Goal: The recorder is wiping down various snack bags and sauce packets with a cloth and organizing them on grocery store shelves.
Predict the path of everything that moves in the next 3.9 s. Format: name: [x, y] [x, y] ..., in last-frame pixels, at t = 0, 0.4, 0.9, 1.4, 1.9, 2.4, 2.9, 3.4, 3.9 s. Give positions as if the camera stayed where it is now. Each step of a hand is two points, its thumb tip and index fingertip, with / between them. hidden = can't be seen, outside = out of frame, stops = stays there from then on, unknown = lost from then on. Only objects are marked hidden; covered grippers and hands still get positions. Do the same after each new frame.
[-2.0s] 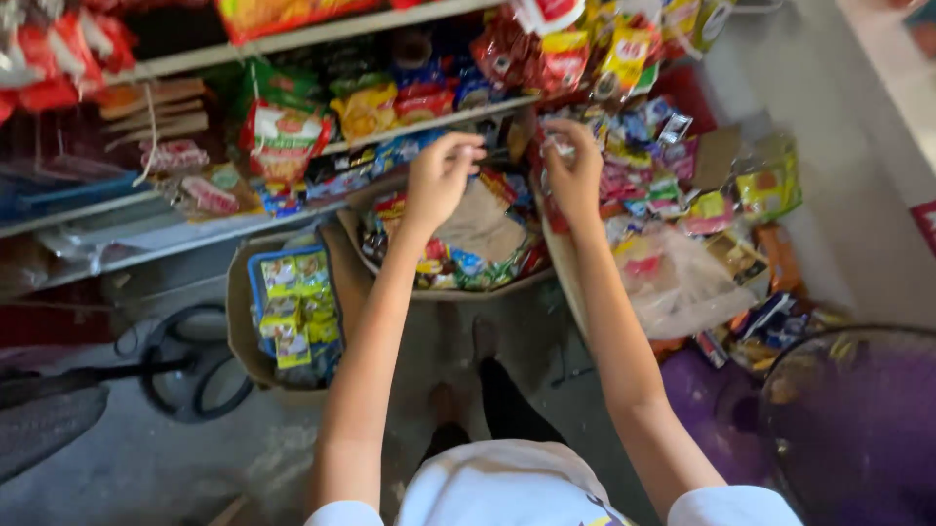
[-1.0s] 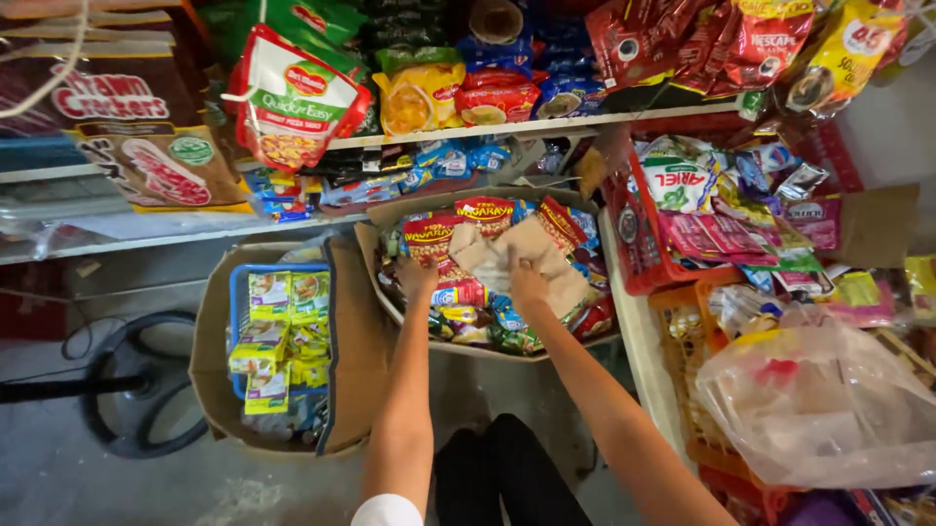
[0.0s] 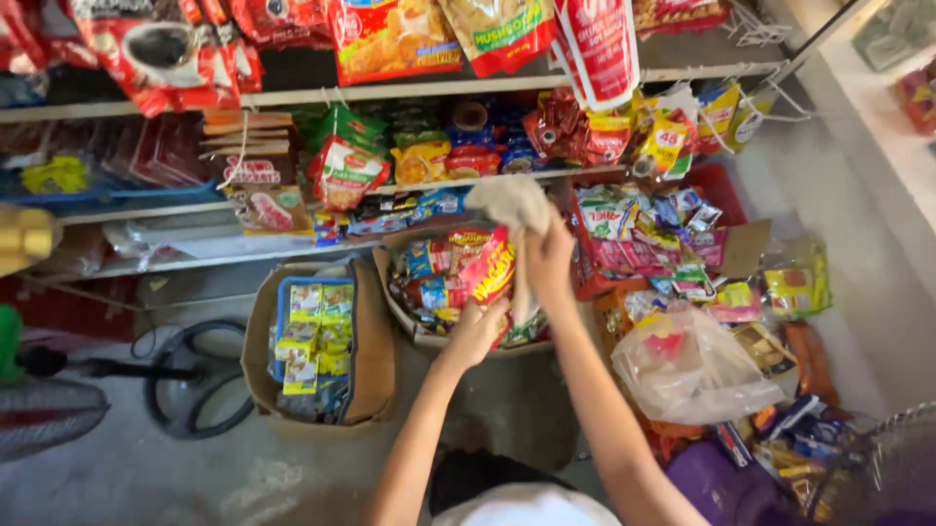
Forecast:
beige cloth: [515, 219] [510, 229] [532, 191] [451, 225] [530, 226] [567, 216] [593, 221] [513, 209] [486, 215]
red Nagaraya cracker nut bag: [490, 270] [456, 243] [474, 245] [492, 207] [461, 239] [507, 235] [510, 270] [463, 253] [530, 200]
left hand: [505, 302]/[508, 294] [474, 255]/[495, 240] [426, 242]/[471, 221] [455, 234]/[476, 213] [437, 239]/[476, 217] [568, 299]/[542, 241] [485, 270]/[496, 256] [498, 273]/[503, 248] [484, 271]/[486, 241]
right hand: [529, 227]/[526, 201] [514, 237]/[519, 194] [559, 216]/[562, 185] [487, 293]/[472, 239] [535, 252]/[536, 223] [545, 234]/[542, 219] [571, 217]/[580, 193] [501, 246]/[503, 199] [495, 283]/[483, 239]

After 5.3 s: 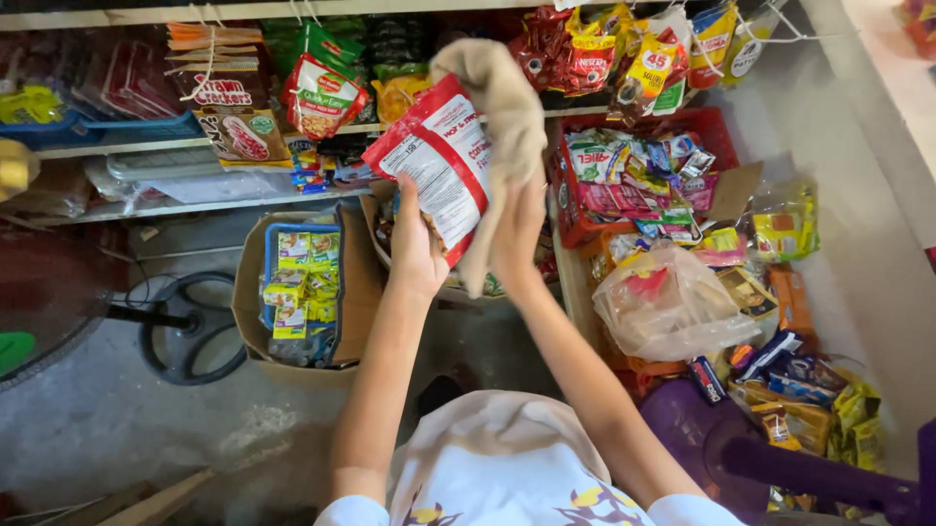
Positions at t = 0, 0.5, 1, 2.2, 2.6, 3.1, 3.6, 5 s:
beige cloth: [506, 124] [509, 143] [507, 286] [452, 144] [433, 141] [432, 140] [480, 160] hidden
red Nagaraya cracker nut bag: [436, 165] [427, 172] [468, 162] [418, 190] [435, 254] [392, 191] [422, 197] outside
left hand: [400, 177]/[439, 159] [384, 183]/[419, 164] [507, 230]/[473, 177] [423, 205]/[434, 191] [425, 212]/[446, 215] [394, 199]/[418, 184] [396, 204]/[415, 195] outside
right hand: [515, 177]/[520, 149] [514, 167]/[522, 142] [480, 184]/[489, 152] [465, 132]/[453, 99] [439, 194]/[426, 160] [434, 189]/[434, 146] [486, 159]/[487, 147] outside

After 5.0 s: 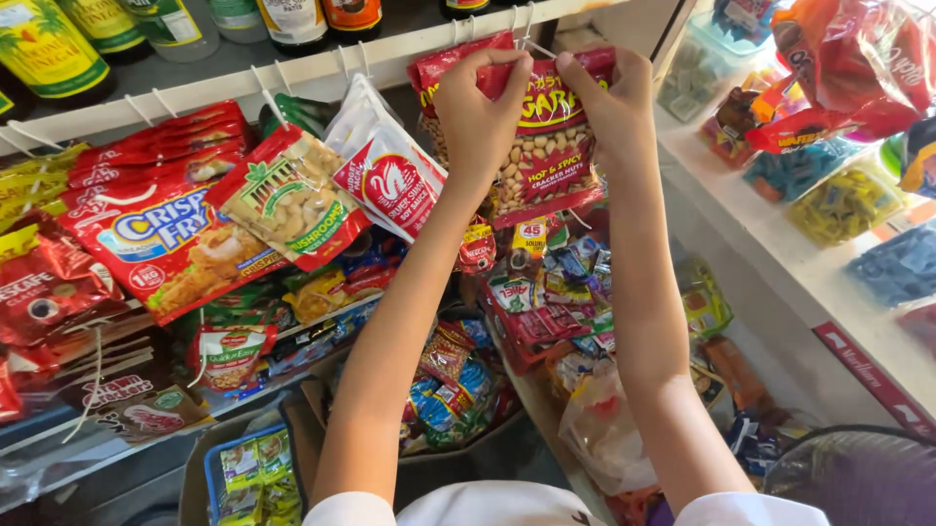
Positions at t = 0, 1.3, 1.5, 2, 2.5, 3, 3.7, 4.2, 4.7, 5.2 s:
beige cloth: hidden hidden hidden hidden [375, 360] [375, 360] [375, 360] [375, 360] [361, 376] outside
red Nagaraya cracker nut bag: [538, 139] [485, 92] [475, 91] [471, 95] [482, 141] stops
red Nagaraya cracker nut bag: [446, 351] [446, 351] [446, 351] [446, 351] [446, 351] [446, 351] [446, 370] [419, 385] [383, 411] [360, 385]
left hand: [525, 57]/[519, 56] [491, 151]/[472, 91] [482, 131]/[463, 89] [474, 129]/[430, 87] [496, 199]/[466, 149] [401, 394]/[403, 389] [424, 382]/[411, 370] [422, 395]/[419, 385] [371, 411]/[375, 407] [353, 405]/[343, 378]
right hand: [565, 57]/[574, 54] [497, 120]/[500, 83] [487, 116]/[485, 79] [492, 119]/[499, 107] [523, 156]/[537, 132] [490, 340]/[493, 329] [463, 381]/[469, 382] [439, 361]/[442, 366] [416, 362]/[407, 349] [357, 436]/[354, 387]

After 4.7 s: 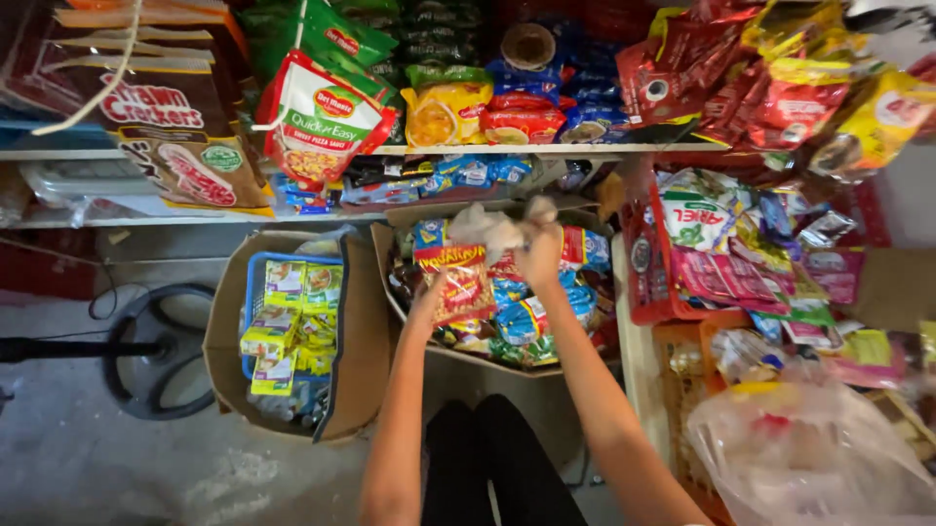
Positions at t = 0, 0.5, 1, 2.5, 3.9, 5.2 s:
red Nagaraya cracker nut bag: [456, 281] [482, 241] [509, 307] [469, 288] [501, 275] [493, 389]
left hand: [445, 275]/[447, 271] [472, 266]/[463, 221] [451, 314]/[500, 288] [360, 320]/[439, 260] [568, 462]/[545, 345] [485, 339]/[495, 269]
right hand: [521, 243]/[518, 223] [493, 324]/[534, 243] [615, 212]/[660, 159] [657, 274]/[694, 232] [588, 284]/[578, 256] [499, 365]/[502, 316]

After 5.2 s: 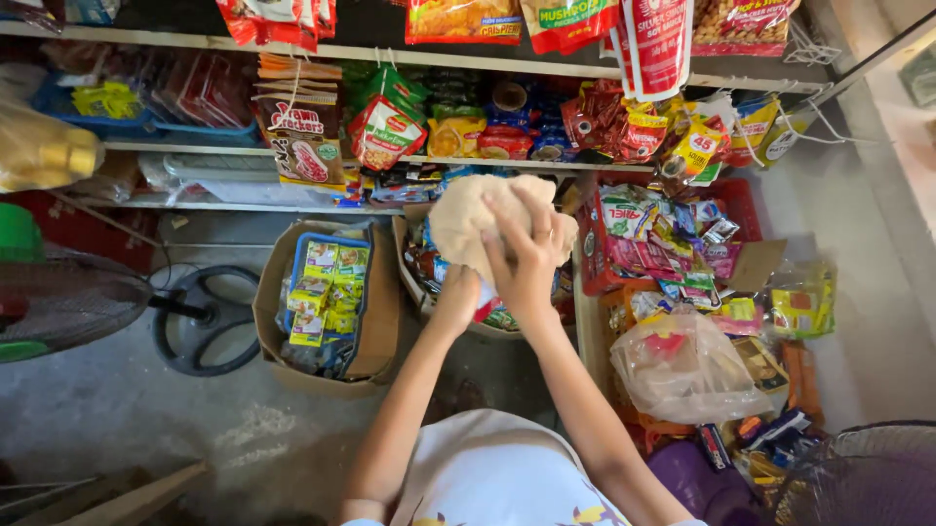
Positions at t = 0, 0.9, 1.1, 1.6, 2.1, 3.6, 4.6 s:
beige cloth: [490, 219] [501, 226] [519, 216] [517, 214] [495, 216] [518, 221] [481, 244]
red Nagaraya cracker nut bag: [483, 300] [486, 298] [491, 277] [488, 278] [513, 165] [490, 267] [470, 212]
left hand: [479, 257]/[485, 220] [483, 271]/[480, 244] [481, 267]/[501, 260] [460, 264]/[489, 269] [464, 221]/[486, 207] [482, 249]/[491, 238] [458, 241]/[467, 228]
right hand: [487, 234]/[488, 200] [503, 229]/[519, 186] [530, 221]/[543, 188] [518, 234]/[536, 189] [501, 235]/[524, 183] [512, 239]/[528, 217] [478, 280]/[474, 245]

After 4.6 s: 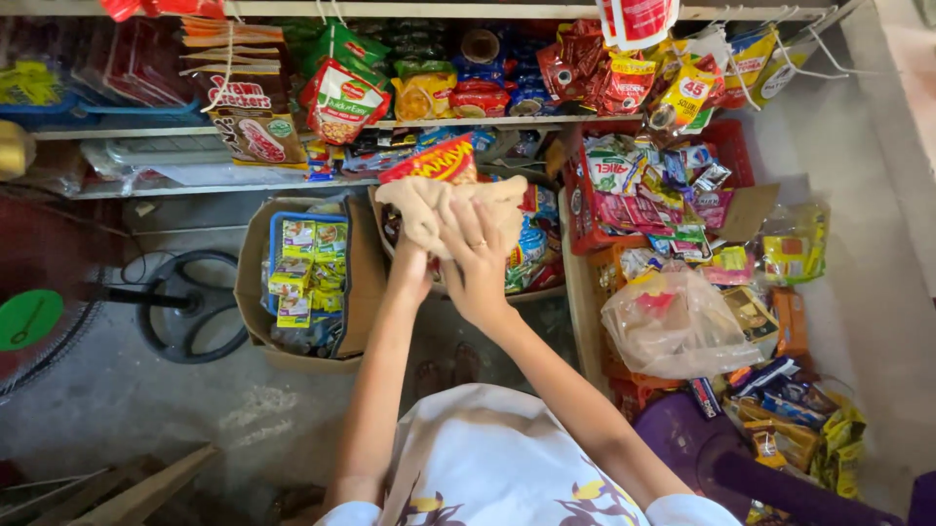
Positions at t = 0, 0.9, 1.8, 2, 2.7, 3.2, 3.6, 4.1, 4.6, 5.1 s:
beige cloth: [450, 212] hidden [570, 217] stops
red Nagaraya cracker nut bag: [439, 175] [494, 221] outside outside outside outside outside outside outside outside
left hand: [428, 209]/[439, 192] [468, 203]/[478, 196] outside outside outside outside outside outside outside [609, 176]/[620, 154]
right hand: [451, 251]/[442, 214] [525, 175]/[525, 164] outside outside outside outside outside outside outside [649, 136]/[661, 116]

